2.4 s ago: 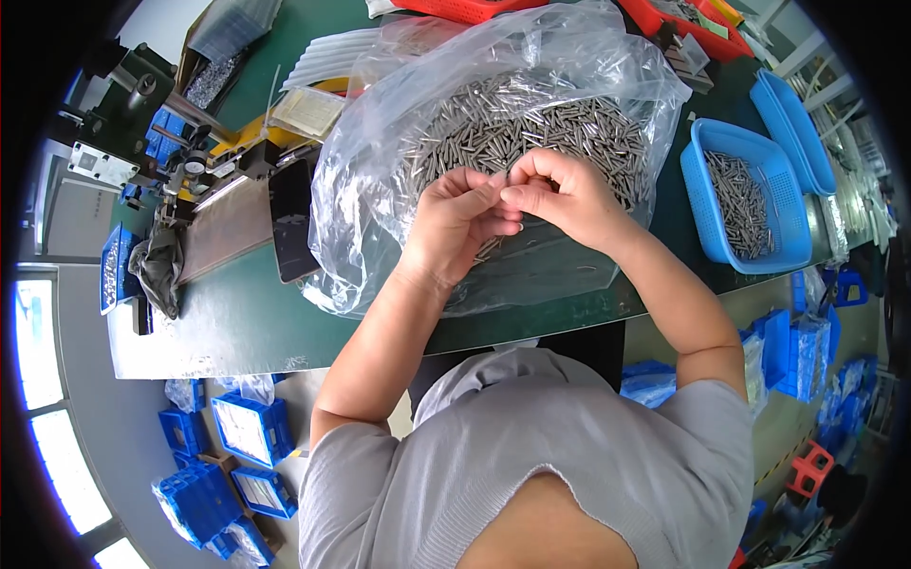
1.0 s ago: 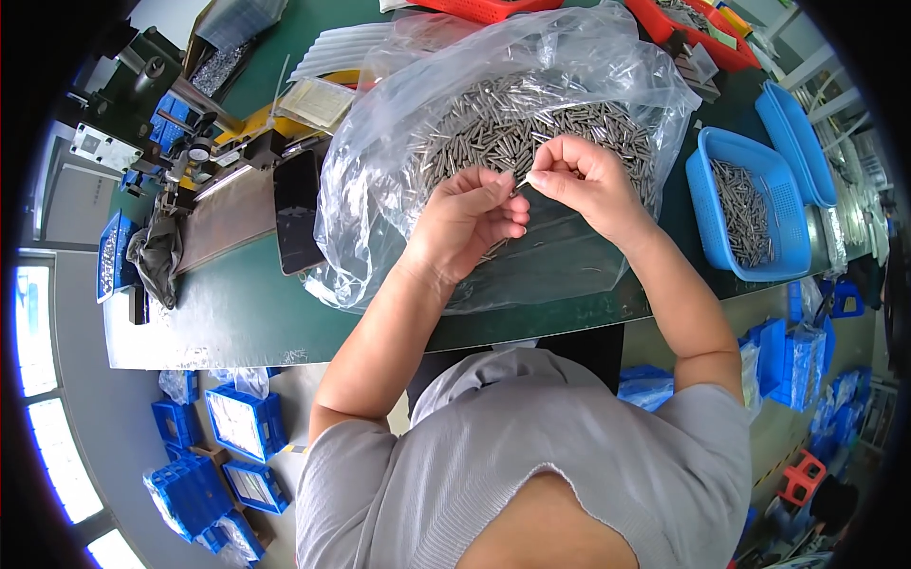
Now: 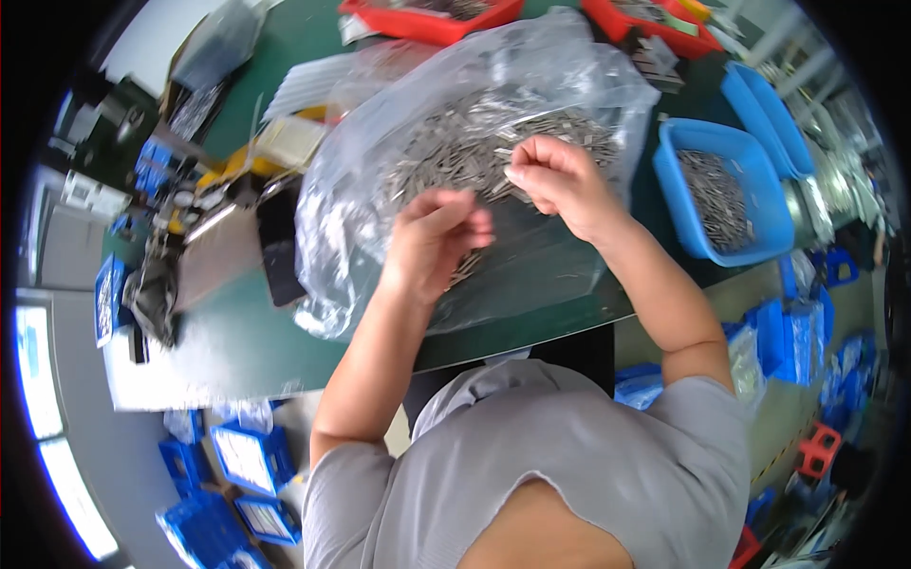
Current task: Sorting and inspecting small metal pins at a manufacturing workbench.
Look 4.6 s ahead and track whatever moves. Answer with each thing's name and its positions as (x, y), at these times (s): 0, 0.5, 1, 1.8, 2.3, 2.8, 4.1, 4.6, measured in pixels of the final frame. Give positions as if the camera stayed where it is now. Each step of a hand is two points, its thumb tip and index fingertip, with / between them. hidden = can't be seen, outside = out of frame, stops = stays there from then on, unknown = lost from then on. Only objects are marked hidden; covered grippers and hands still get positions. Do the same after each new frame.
left hand: (461, 196)/(465, 203) (444, 181)/(446, 190) (423, 177)/(426, 187) (446, 191)/(457, 200) (431, 180)/(435, 191) (430, 183)/(437, 190) (431, 184)/(438, 192) (423, 180)/(425, 188)
right hand: (514, 171)/(519, 174) (669, 134)/(672, 126) (498, 216)/(498, 208) (478, 196)/(478, 194) (499, 176)/(499, 176) (508, 221)/(511, 210) (496, 149)/(490, 152) (479, 235)/(474, 223)

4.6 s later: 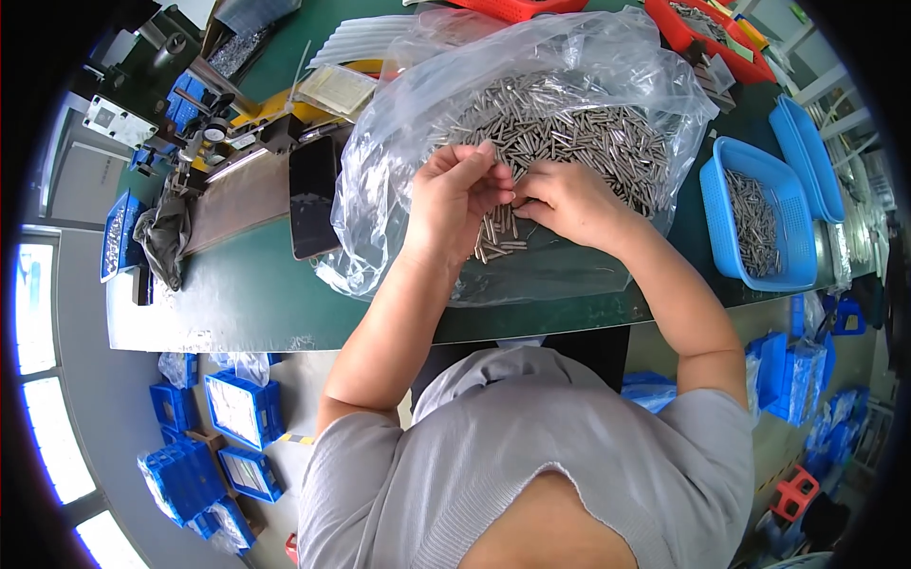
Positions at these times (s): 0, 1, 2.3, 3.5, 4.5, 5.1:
small metal pin: (514, 211) (533, 170) hidden hidden hidden hidden
left hand: (485, 147)/(485, 155) (513, 166)/(525, 172) (478, 145)/(482, 151) (514, 166)/(521, 175) (449, 129)/(456, 138) (455, 131)/(459, 140)
right hand: (528, 213)/(524, 200) (546, 160)/(544, 162) (541, 189)/(535, 187) (542, 175)/(539, 174) (492, 264)/(494, 252) (540, 202)/(539, 191)

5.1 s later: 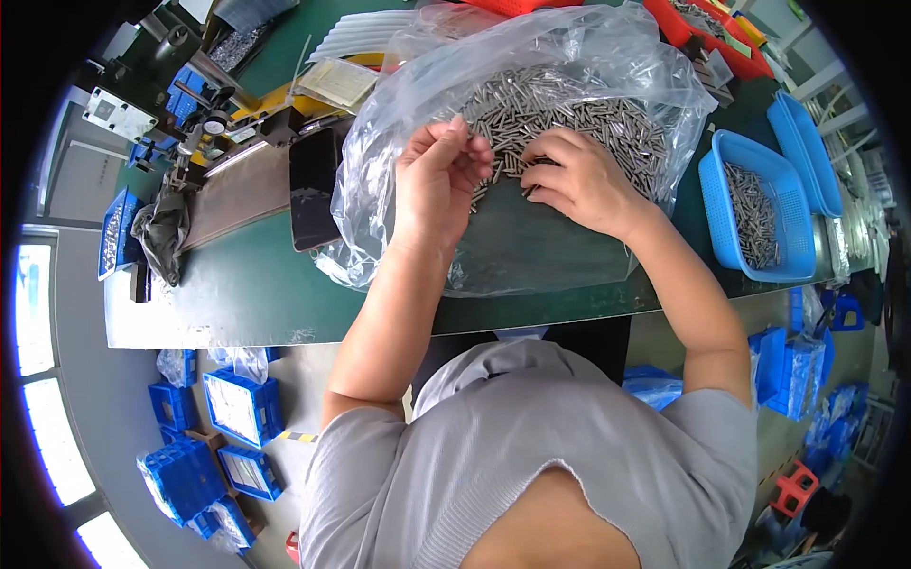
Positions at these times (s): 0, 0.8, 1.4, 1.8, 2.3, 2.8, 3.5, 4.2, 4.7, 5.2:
small metal pin: hidden (538, 196) (542, 177) (530, 180) (526, 177) hidden hidden hidden hidden hidden
left hand: (457, 122)/(461, 132) (501, 157)/(506, 167) (509, 174)/(514, 181) (513, 178)/(518, 185) (509, 173)/(517, 178) (488, 161)/(494, 166) (507, 169)/(513, 175) (516, 176)/(522, 184) (481, 154)/(488, 157) (491, 159)/(495, 163)
right hand: (541, 193)/(540, 182) (555, 197)/(551, 188) (552, 167)/(546, 167) (548, 177)/(542, 174) (543, 174)/(537, 174) (552, 196)/(545, 189) (553, 172)/(553, 170) (536, 174)/(537, 177) (528, 200)/(529, 190) (537, 193)/(543, 184)

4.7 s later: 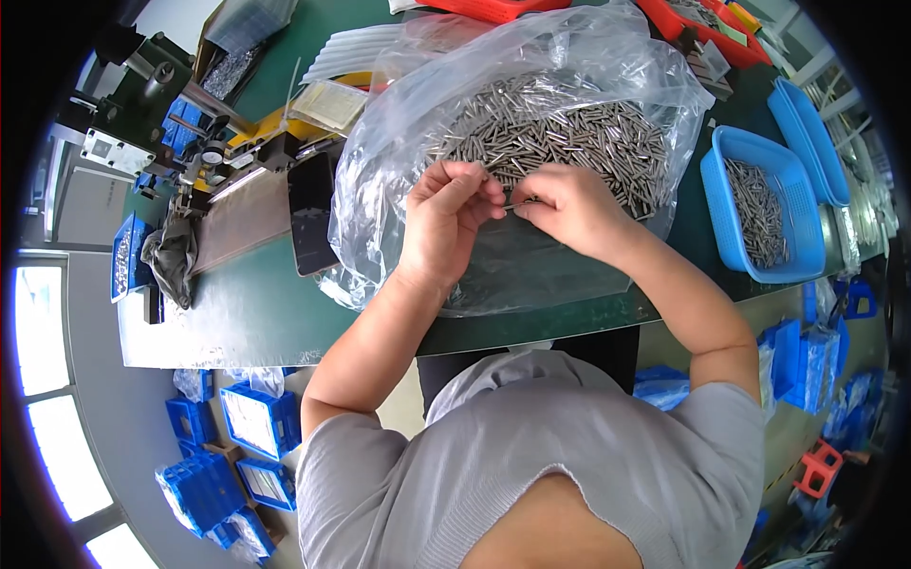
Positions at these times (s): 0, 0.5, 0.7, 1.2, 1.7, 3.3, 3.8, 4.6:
small metal pin: (512, 208) (520, 201) (526, 188) (513, 196) hidden hidden hidden hidden
left hand: (472, 171)/(479, 174) (482, 176)/(487, 179) (498, 183)/(502, 190) (506, 188)/(510, 192) (474, 171)/(483, 173) (503, 184)/(510, 187) (491, 183)/(498, 186) (477, 170)/(485, 173)
right hand: (524, 213)/(525, 203) (534, 205)/(539, 195) (539, 186)/(541, 182) (524, 191)/(529, 192) (520, 194)/(522, 189) (533, 187)/(531, 187) (761, 150)/(770, 151) (537, 207)/(535, 200)

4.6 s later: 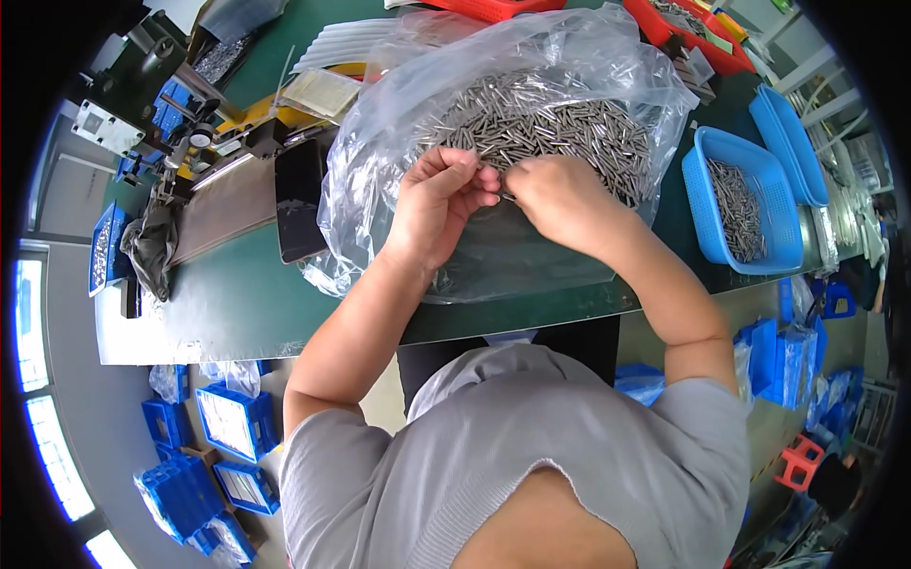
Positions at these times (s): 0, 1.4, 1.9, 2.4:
left hand: (469, 159)/(476, 163) (486, 174)/(494, 178) (488, 176)/(494, 180) (467, 162)/(474, 165)
right hand: (525, 199)/(523, 192) (525, 165)/(518, 164) (521, 170)/(516, 171) (558, 123)/(540, 128)

